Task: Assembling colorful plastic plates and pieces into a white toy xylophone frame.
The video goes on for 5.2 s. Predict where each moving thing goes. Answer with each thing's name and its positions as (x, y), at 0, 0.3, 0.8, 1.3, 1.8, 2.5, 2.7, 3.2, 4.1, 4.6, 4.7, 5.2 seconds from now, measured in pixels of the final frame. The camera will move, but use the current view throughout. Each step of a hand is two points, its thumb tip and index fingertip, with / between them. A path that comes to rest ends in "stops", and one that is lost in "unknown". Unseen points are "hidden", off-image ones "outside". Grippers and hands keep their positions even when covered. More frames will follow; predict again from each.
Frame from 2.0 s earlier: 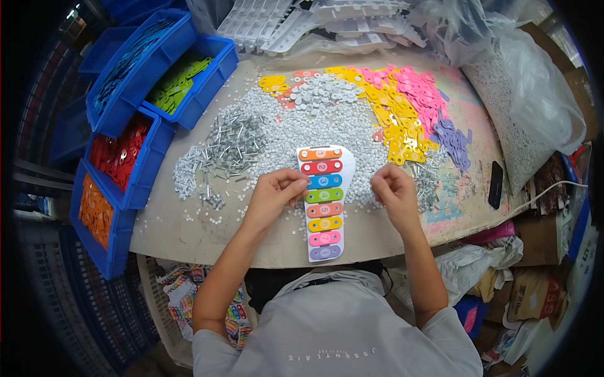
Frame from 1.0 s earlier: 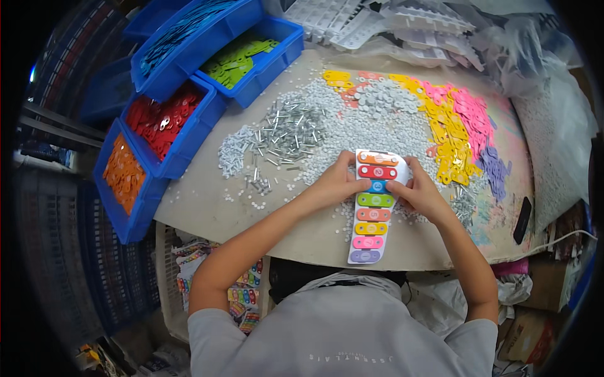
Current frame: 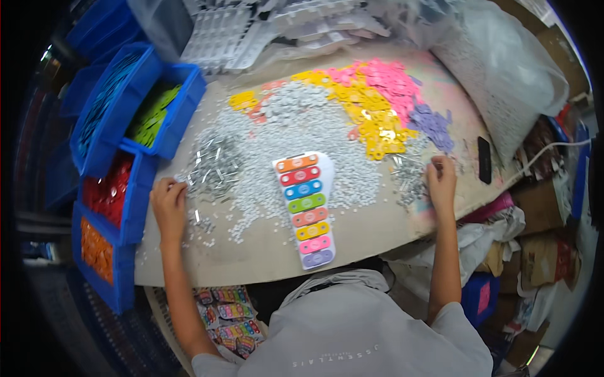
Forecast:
left hand: (185, 191)/(184, 188) (182, 191)/(180, 189) (266, 215)/(263, 209) (297, 210)/(298, 205) (302, 201)/(290, 188) (310, 200)/(299, 194) (307, 198)/(295, 193) (184, 203)/(183, 200) (254, 226)/(254, 224) (294, 224)/(297, 220) (294, 222)/(298, 219) (303, 216)/(291, 200)
right hand: (431, 166)/(433, 164) (428, 159)/(428, 157) (429, 158)/(429, 161) (335, 200)/(335, 195) (331, 199)/(342, 200) (327, 196)/(330, 195) (325, 193)/(331, 194) (347, 204)/(347, 204) (420, 159)/(419, 155) (355, 208)/(359, 205) (339, 213)/(343, 210) (328, 214)/(339, 207)

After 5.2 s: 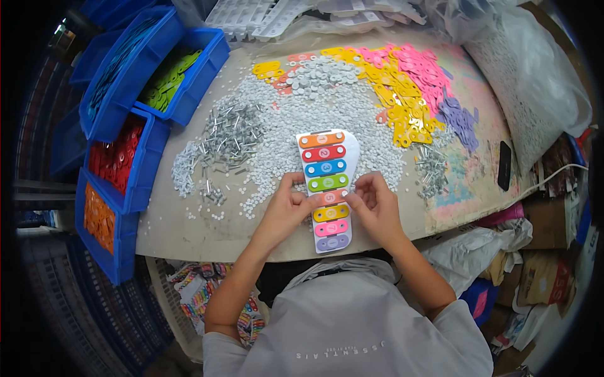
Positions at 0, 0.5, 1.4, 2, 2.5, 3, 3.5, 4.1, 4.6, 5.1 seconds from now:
left hand: (318, 197)/(307, 179) (333, 197)/(321, 178) (192, 169)/(189, 166) (189, 167)/(189, 168) (293, 210)/(296, 206) (314, 215)/(317, 212) (323, 213)/(310, 191) (325, 213)/(313, 194) (328, 213)/(315, 192) (312, 213)/(300, 188)
right hand: (345, 197)/(357, 191) (339, 195)/(352, 208) (367, 192)/(372, 191) (449, 153)/(451, 150) (448, 146)/(450, 143) (409, 180)/(410, 177) (351, 212)/(349, 210) (347, 213)/(350, 211) (343, 210)/(348, 205) (348, 207)/(352, 201)

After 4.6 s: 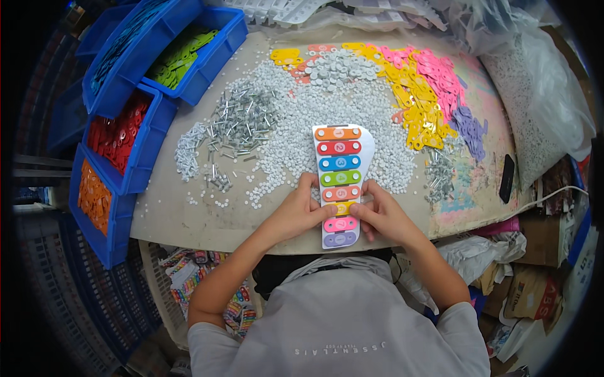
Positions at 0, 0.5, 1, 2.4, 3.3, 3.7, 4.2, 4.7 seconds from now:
left hand: (336, 209)/(323, 186) (319, 207)/(308, 181) (190, 156)/(186, 155) (324, 226)/(324, 215) (340, 224)/(333, 197) (272, 198)/(269, 189) (191, 166)/(189, 165) (186, 167)/(184, 168)
right hand: (351, 206)/(356, 201) (356, 204)/(360, 198) (363, 204)/(364, 203) (356, 225)/(361, 221) (348, 224)/(352, 228) (365, 213)/(367, 219) (423, 178)/(422, 178) (458, 150)/(460, 150)

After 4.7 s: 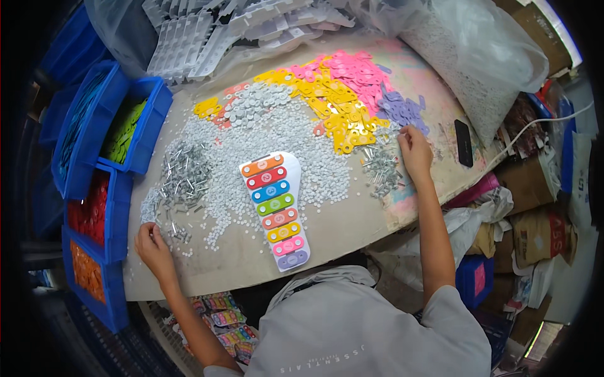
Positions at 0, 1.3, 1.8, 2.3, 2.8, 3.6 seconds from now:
white toy xylophone with colorful plates: (277, 209) (280, 208) (287, 203) (277, 198) (203, 337) hidden
left hand: (154, 227)/(153, 228) (292, 261)/(269, 238) (304, 254)/(283, 230) (304, 260)/(284, 233) (216, 328)/(218, 332) (173, 324)/(165, 326)
right hand: (401, 136)/(403, 135) (309, 261)/(317, 251) (311, 246)/(315, 240) (309, 253)/(313, 244) (261, 268)/(255, 267) (271, 258)/(271, 258)

